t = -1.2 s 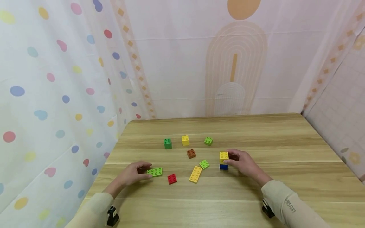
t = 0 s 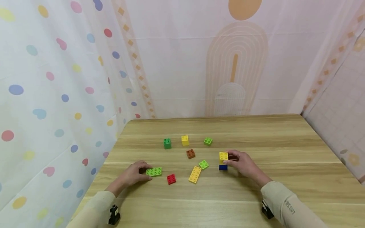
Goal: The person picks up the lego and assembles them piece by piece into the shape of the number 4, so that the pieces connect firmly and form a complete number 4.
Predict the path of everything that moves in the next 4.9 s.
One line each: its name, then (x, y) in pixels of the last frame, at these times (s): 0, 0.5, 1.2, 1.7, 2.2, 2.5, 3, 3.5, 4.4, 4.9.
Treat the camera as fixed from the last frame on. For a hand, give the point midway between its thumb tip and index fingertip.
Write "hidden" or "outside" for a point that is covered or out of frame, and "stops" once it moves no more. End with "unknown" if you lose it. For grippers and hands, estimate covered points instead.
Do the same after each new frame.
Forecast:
long lime green lego plate: (154, 172) (154, 168) (171, 153) (190, 149) (202, 149) (209, 150) (217, 153) (220, 154) stops
left hand: (145, 171) (145, 168) (162, 154) (180, 151) (192, 149) (199, 151) (206, 153) (209, 155) stops

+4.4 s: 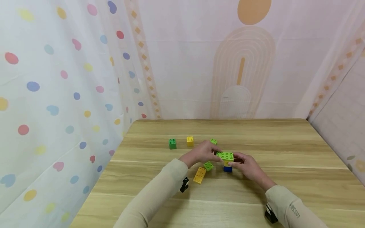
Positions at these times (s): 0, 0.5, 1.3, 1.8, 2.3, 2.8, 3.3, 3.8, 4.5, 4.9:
left hand: (214, 157) (214, 157) (213, 157) (213, 156) (213, 156) (204, 154) (193, 163) (191, 171) (189, 171) (187, 171)

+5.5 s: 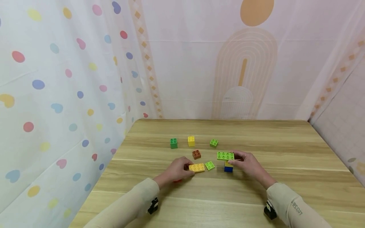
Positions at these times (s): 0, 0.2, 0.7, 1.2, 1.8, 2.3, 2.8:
long yellow lego plate: (197, 168) (196, 165) (198, 156) (205, 151) (216, 151) (218, 153) (218, 154)
left hand: (186, 169) (185, 167) (187, 157) (194, 152) (205, 153) stops

